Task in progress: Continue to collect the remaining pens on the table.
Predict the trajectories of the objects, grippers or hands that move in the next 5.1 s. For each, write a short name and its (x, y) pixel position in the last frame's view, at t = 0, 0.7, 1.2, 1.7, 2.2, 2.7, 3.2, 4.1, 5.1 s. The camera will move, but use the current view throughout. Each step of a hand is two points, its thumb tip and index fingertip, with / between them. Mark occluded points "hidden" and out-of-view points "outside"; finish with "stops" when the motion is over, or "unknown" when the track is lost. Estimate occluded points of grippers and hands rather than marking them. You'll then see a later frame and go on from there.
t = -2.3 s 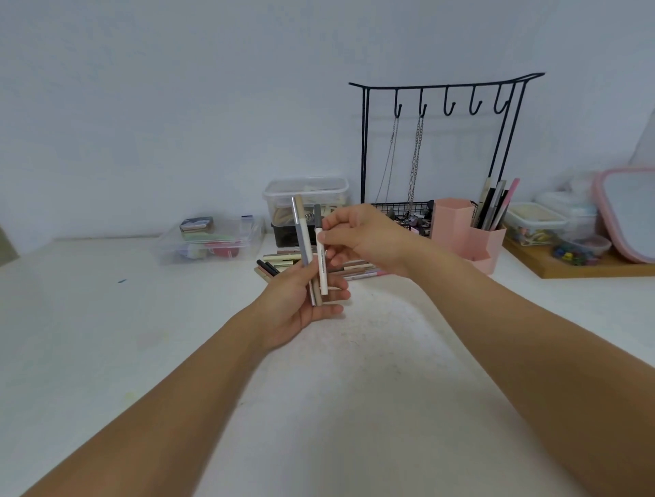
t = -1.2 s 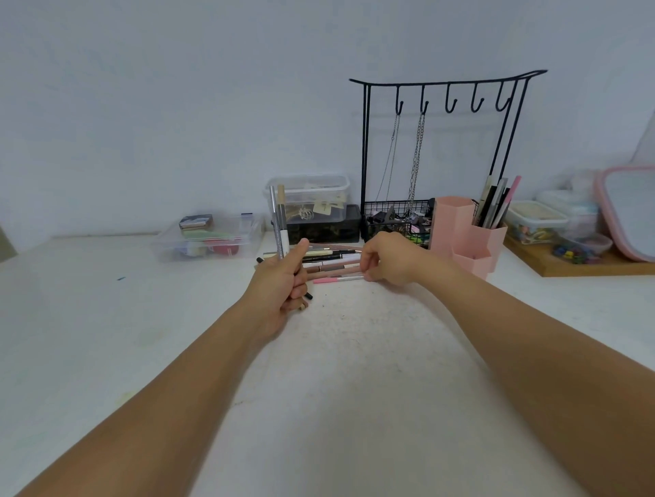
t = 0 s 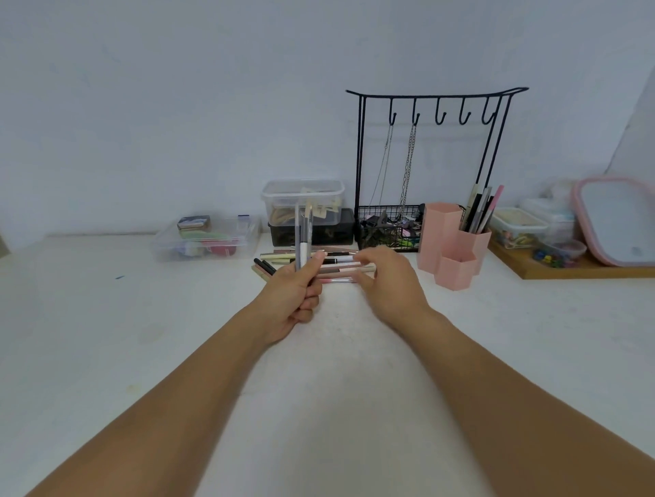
bunch of assorted pens: (304, 249) (290, 245) (294, 246) (290, 243) (270, 235) (276, 237) (273, 237) stops
pink and silver pen: (343, 280) (346, 254) (311, 237) (298, 247) (277, 230) (287, 230) (283, 205) (266, 216) (269, 209)
white pen with gray cap: hidden hidden hidden hidden (370, 268) (334, 225) (284, 232) (270, 235) (273, 236)
rose-beige pen: hidden (332, 275) (332, 275) (332, 275) (332, 275) (332, 275) (330, 274) (328, 271) (283, 241)
left hand: (324, 252)/(314, 276) (311, 249)/(306, 272) (312, 248)/(326, 261) (313, 248)/(326, 258) (293, 238)/(289, 264) (302, 239)/(309, 256) (311, 241)/(302, 255) (290, 253)/(294, 252) (296, 237)/(297, 262)
right hand: (354, 271)/(354, 259) (376, 267)/(371, 271) (314, 264)/(309, 261) (325, 264)/(323, 260) (392, 269)/(379, 263) (353, 259)/(346, 256) (301, 268)/(293, 263) (351, 269)/(347, 270) (306, 264)/(307, 262)

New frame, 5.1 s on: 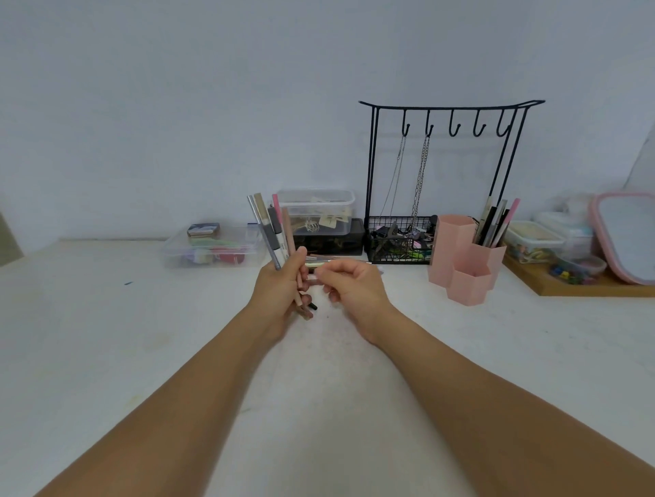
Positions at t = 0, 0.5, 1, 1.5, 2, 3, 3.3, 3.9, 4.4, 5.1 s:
bunch of assorted pens: (278, 246) (262, 245) (267, 245) (287, 247) (282, 244) (279, 250) (283, 248) (283, 246) (254, 253) (266, 249)
rose-beige pen: (293, 251) (272, 241) (276, 242) hidden hidden hidden hidden hidden hidden hidden
dusty pink pen: (325, 281) (323, 282) (328, 245) (302, 236) (289, 234) (288, 240) (291, 240) hidden hidden hidden
white pen: hidden hidden hidden hidden (336, 283) (324, 232) (322, 234) (297, 238) hidden hidden
black and silver pen: hidden hidden hidden hidden (330, 272) (330, 272) (330, 272) (330, 272) (317, 273) (282, 237)
left hand: (306, 246)/(306, 273) (294, 241)/(293, 268) (296, 245)/(298, 263) (323, 252)/(313, 277) (313, 256)/(300, 263) (314, 245)/(310, 268) (316, 252)/(318, 263) (314, 252)/(304, 263) (283, 250)/(278, 268) (313, 249)/(304, 256)
right hand: (316, 275)/(316, 273) (338, 278)/(335, 280) (332, 245)/(327, 250) (306, 242)/(303, 246) (332, 248)/(332, 250) (323, 241)/(321, 236) (321, 242)/(319, 239) (319, 252)/(314, 249) (340, 274)/(338, 273) (303, 277)/(298, 274)

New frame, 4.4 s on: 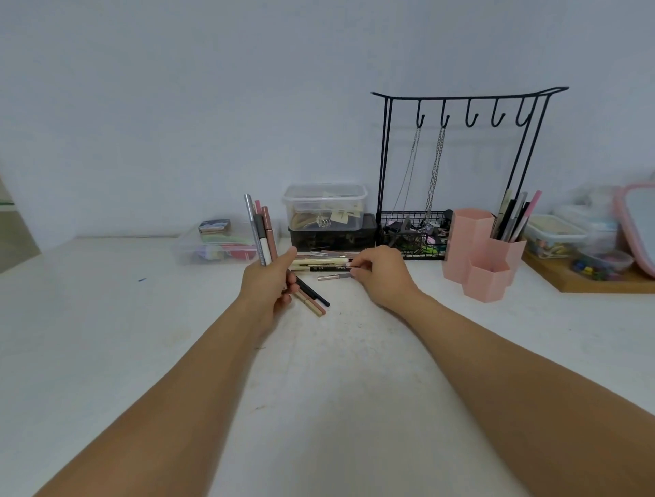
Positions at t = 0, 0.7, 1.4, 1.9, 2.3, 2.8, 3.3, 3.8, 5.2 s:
bunch of assorted pens: (266, 249) (278, 245) (272, 243) (255, 244) (269, 243) (283, 241) (300, 246) (278, 241) (294, 243)
black and silver pen: (331, 268) (297, 231) (275, 235) (255, 235) (271, 239) (294, 234) hidden hidden hidden
pale yellow pen: (317, 261) (317, 261) (317, 261) (299, 259) (316, 220) (314, 222) (317, 244) (294, 229) hidden
slim silver pen with rose tip: (338, 277) (338, 277) (338, 277) (338, 277) (338, 277) (338, 277) (338, 277) (338, 277) (309, 247)
left hand: (295, 246)/(290, 264) (326, 244)/(316, 252) (303, 246)/(302, 258) (286, 238)/(284, 255) (297, 244)/(298, 259) (316, 233)/(318, 256) (340, 268)/(336, 269) (316, 238)/(304, 259) (329, 243)/(332, 271)
right hand: (353, 270)/(351, 268) (316, 272)/(311, 270) (319, 254)/(320, 251) (328, 261)/(325, 265) (332, 235)/(332, 235) (313, 236)/(313, 236) (311, 267)/(319, 261) (362, 270)/(363, 264) (323, 264)/(321, 268)

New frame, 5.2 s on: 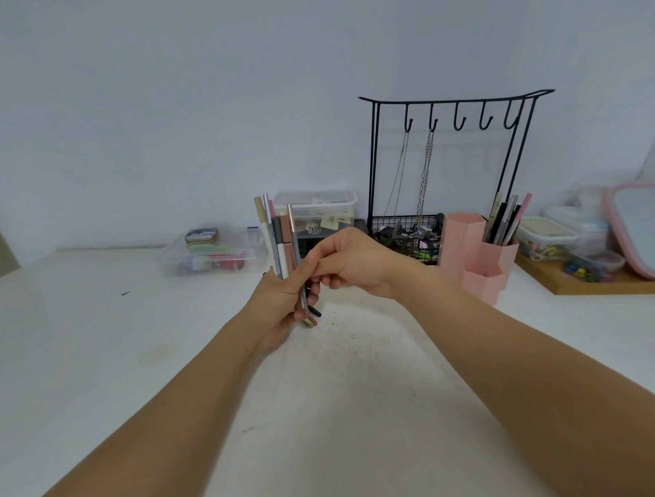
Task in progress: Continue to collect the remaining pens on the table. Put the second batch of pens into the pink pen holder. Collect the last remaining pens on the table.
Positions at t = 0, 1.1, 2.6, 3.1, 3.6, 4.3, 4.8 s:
bunch of assorted pens: (281, 253) (272, 251) (424, 276) (495, 282) (469, 151) (438, 218) (419, 234)
slim silver pen with rose tip: (298, 256) (287, 239) hidden hidden hidden hidden hidden
pink hexagonal pen holder: (478, 258) (478, 258) (478, 258) (455, 264) (442, 284) stops
left hand: (318, 252)/(322, 280) (309, 249)/(297, 271) (370, 299)/(366, 278) (378, 301)/(379, 280) (369, 298)/(372, 281) (364, 293)/(367, 279) (346, 282)/(344, 267)
right hand: (313, 274)/(311, 277) (368, 288)/(374, 286) (381, 259)/(392, 270) (463, 287)/(479, 289) (423, 144)/(431, 152) (397, 231)/(417, 217) (394, 208)/(428, 191)

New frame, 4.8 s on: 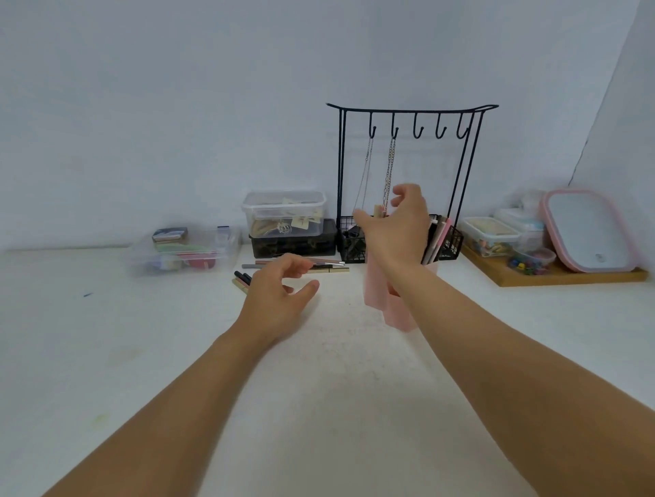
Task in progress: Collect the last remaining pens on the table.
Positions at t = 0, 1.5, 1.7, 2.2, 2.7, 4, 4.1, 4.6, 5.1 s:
rose-gold banded pen: hidden (297, 271) (296, 274) (267, 246) (273, 250) (266, 242) (264, 242) (254, 243) (260, 247)
slim rose-pink pen: hidden hidden hidden hidden (319, 294) (272, 244) (269, 245) (248, 243) (254, 249)
slim gray pen: (290, 275) (290, 275) (290, 275) (290, 275) (290, 275) (290, 275) (290, 275) (290, 275) (301, 289)
long black and gold pen: (312, 271) (328, 316) (329, 316) (326, 318) stops
left hand: (316, 278)/(314, 264) (282, 297)/(286, 287) (281, 296)/(284, 285) (274, 250)/(292, 260) (272, 249)/(276, 273) (288, 250)/(295, 261) (287, 255)/(296, 266) (270, 253)/(261, 275) (277, 259)/(274, 278)
right hand: (360, 209)/(390, 193) (300, 290)/(288, 279) (301, 285)/(296, 286) (288, 278)/(272, 265) (319, 286)/(318, 286) (274, 277)/(270, 280) (283, 285)/(277, 288) (310, 270)/(311, 275) (319, 294)/(327, 291)

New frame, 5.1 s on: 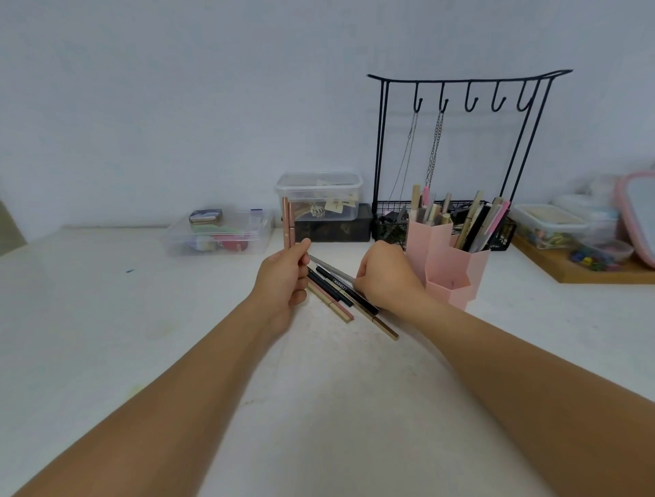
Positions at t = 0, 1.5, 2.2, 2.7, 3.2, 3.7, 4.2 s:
rose-gold banded pen: (293, 230) (293, 230) (303, 230) (300, 229) (276, 229) (288, 233) (284, 234)
slim gray pen: (336, 272) (281, 228) (288, 230) (300, 230) (270, 227) (283, 237) (289, 229)
thin silver pen: hidden (343, 282) (319, 243) (311, 243) (281, 224) (293, 228) (295, 223)
slim black pen: (348, 291) (348, 291) (348, 291) (348, 291) (348, 291) (346, 290) (314, 234)
left hand: (309, 242)/(306, 261) (311, 235)/(302, 262) (315, 236)/(335, 258) (320, 229)/(340, 257) (304, 233)/(298, 263) (316, 238)/(307, 262) (313, 222)/(317, 255)
right hand: (352, 281)/(360, 278) (360, 286)/(367, 286) (320, 254)/(322, 259) (320, 264)/(321, 272) (343, 273)/(357, 275) (354, 297)/(368, 299) (320, 252)/(323, 262)

